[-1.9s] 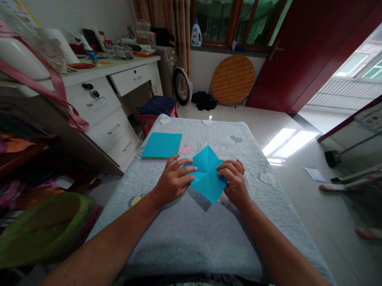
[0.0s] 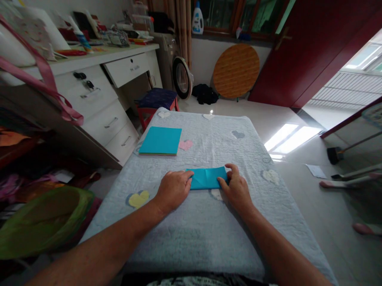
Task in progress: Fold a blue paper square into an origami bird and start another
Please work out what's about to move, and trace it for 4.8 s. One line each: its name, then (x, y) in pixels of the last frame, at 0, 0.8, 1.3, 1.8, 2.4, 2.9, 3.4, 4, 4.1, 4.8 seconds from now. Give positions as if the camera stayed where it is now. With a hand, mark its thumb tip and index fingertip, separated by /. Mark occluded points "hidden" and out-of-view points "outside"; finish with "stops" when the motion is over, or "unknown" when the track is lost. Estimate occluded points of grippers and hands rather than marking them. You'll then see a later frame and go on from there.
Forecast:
left hand: (191, 179)/(194, 176) (213, 212)/(215, 185) (213, 209)/(213, 183) (213, 205)/(211, 180) (213, 205)/(211, 181) (213, 205)/(212, 180) (215, 208)/(212, 180) (212, 211)/(208, 178) (212, 211)/(206, 178) (214, 210)/(204, 178)
right hand: (222, 177)/(224, 166) (223, 176)/(224, 167) (223, 176)/(225, 167) (225, 175)/(228, 167) (223, 176)/(227, 169) (224, 176)/(228, 169) (225, 175)/(224, 171) (212, 190)/(204, 179) stops

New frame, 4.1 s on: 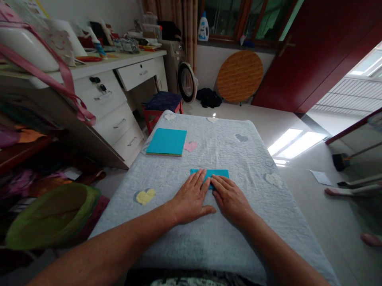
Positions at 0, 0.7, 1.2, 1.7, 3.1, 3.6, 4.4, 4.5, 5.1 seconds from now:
creased blue paper square: (209, 178) (210, 178) (209, 178) (209, 178) (210, 179) (210, 186) (216, 172) (216, 173) (217, 180)
left hand: (216, 211)/(210, 179) (217, 210)/(208, 179) (217, 210)/(208, 179) (208, 218)/(207, 186) (194, 191)/(190, 177) (196, 173)/(194, 174) (178, 158)/(176, 166) (177, 160)/(174, 167) (203, 189)/(206, 168)
right hand: (214, 191)/(207, 180) (214, 191)/(207, 181) (214, 192)/(208, 181) (211, 195)/(207, 183) (231, 185)/(230, 172) (224, 177)/(222, 177) (237, 170)/(232, 173) (239, 172)/(233, 174) (240, 177)/(233, 177)

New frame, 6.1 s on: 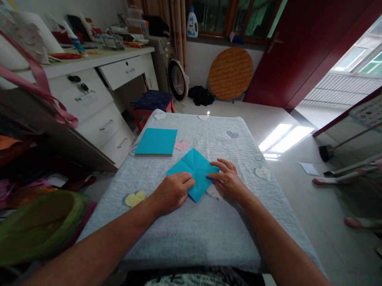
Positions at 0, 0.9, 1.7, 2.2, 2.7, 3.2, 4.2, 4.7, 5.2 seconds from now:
left hand: (187, 190)/(194, 189) (191, 181)/(186, 186) (186, 177)/(183, 181) (185, 176)/(182, 180) (185, 175)/(181, 180) (184, 176)/(181, 177) (202, 205)/(203, 180) (203, 204)/(203, 182) (205, 208)/(203, 182)
right hand: (213, 178)/(206, 177) (214, 175)/(212, 177) (213, 173)/(214, 177) (213, 172)/(215, 177) (212, 172)/(215, 177) (212, 173)/(215, 176) (213, 173)/(216, 176) (220, 173)/(219, 174) (218, 172)/(218, 175)

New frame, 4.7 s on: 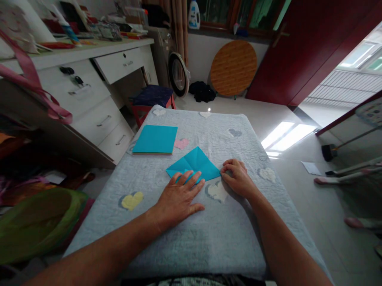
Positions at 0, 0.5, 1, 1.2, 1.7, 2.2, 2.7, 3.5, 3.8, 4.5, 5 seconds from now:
left hand: (204, 206)/(205, 183) (206, 211)/(205, 183) (206, 211)/(204, 183) (205, 212)/(204, 183) (206, 212)/(205, 184) (207, 208)/(207, 182) (207, 206)/(208, 182) (205, 209)/(203, 182) (194, 219)/(191, 189) (186, 216)/(182, 193) (181, 192)/(184, 180)
right hand: (222, 173)/(221, 175) (221, 172)/(220, 175) (230, 168)/(228, 168) (225, 169)/(221, 169) (217, 174)/(215, 175) (220, 173)/(219, 177) (226, 174)/(223, 174) (208, 185)/(200, 185) (199, 191)/(198, 186) (217, 195)/(216, 178) (208, 184)/(203, 169)

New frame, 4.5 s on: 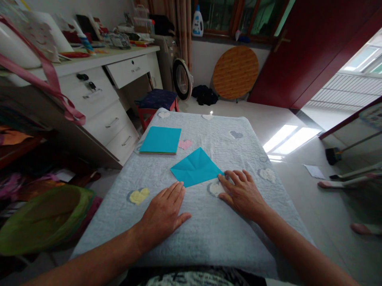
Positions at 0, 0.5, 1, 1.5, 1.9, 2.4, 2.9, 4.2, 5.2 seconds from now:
left hand: (189, 211)/(186, 190) (185, 189)/(188, 178) (186, 182)/(195, 167) (191, 183)/(196, 183) (193, 178)/(195, 179) (198, 187)/(198, 189) (194, 175)/(185, 181) (188, 173)/(183, 176) (187, 172)/(184, 167)
right hand: (219, 193)/(218, 177) (210, 182)/(205, 168) (221, 172)/(215, 177) (219, 178)/(215, 175) (215, 180)/(209, 181) (217, 183)/(211, 180) (217, 180)/(215, 183) (219, 179)/(219, 183) (219, 179)/(218, 183)

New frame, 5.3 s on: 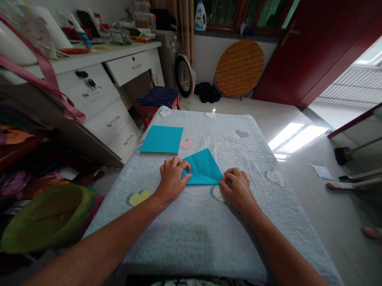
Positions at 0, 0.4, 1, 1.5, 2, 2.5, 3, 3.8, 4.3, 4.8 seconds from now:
left hand: (190, 174)/(189, 171) (191, 181)/(198, 182) (204, 212)/(208, 183) (205, 212)/(208, 183) (204, 212)/(208, 182) (204, 211)/(208, 182) stops
right hand: (222, 182)/(222, 186) (222, 181)/(222, 186) (224, 181)/(225, 185) (240, 179)/(235, 175) (225, 188)/(219, 184) (227, 184)/(225, 184) (226, 181)/(224, 185) (218, 181)/(224, 176) (230, 184)/(227, 166) (229, 184)/(220, 180)

